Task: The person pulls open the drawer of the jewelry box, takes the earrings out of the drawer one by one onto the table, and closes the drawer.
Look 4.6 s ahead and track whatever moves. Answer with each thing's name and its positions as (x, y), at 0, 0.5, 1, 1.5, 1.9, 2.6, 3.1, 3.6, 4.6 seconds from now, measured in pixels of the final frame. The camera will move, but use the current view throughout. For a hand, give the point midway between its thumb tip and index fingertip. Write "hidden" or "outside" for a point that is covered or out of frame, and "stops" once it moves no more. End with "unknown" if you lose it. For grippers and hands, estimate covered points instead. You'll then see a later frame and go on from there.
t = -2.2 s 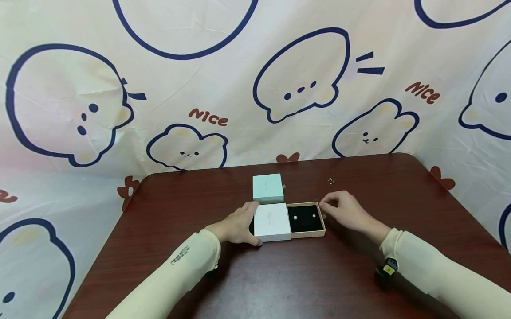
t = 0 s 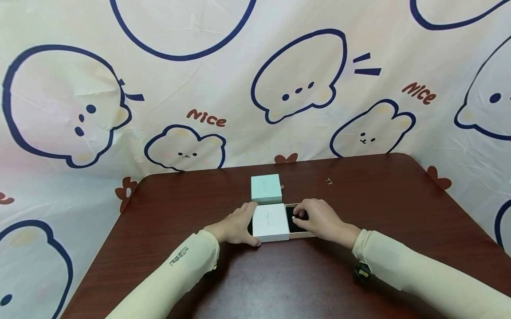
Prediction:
pearl stud earring: (294, 218) (294, 218) (293, 217) (293, 218) (293, 217) (295, 213) (298, 210) (301, 205) (309, 196)
right hand: (289, 218) (288, 220) (287, 219) (287, 219) (288, 218) (290, 215) (292, 212) (296, 206) (305, 198)

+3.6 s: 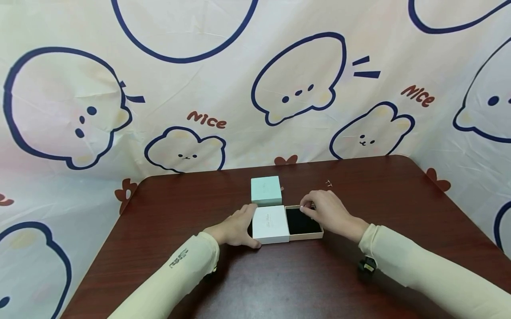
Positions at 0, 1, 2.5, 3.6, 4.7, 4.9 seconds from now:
pearl stud earring: (301, 206) (309, 198) (321, 193) (329, 198) (336, 204) (337, 206)
right hand: (296, 208) (305, 199) (316, 194) (325, 200) (331, 205) (332, 207)

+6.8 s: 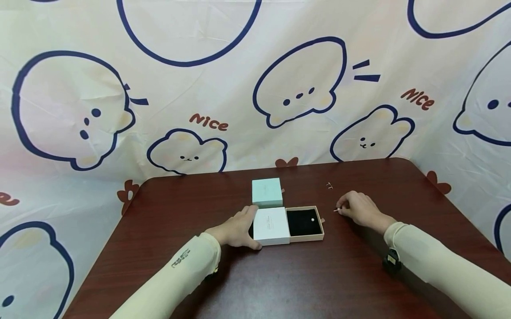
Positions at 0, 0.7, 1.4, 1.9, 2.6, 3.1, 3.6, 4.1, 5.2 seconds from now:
right hand: (334, 209) (334, 209) (334, 206) (331, 204) (326, 205) (322, 206) (319, 209) (316, 213) (308, 218)

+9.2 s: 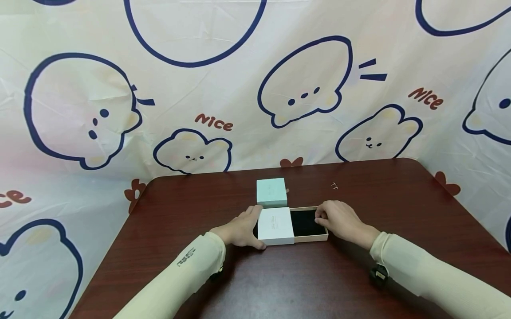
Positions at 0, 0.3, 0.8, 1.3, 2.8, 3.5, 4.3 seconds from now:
pearl stud earring: (316, 219) (316, 218) (317, 217) (319, 216) (327, 213) (331, 213) (336, 213)
right hand: (311, 220) (311, 219) (312, 218) (314, 217) (323, 215) (328, 215) (333, 215)

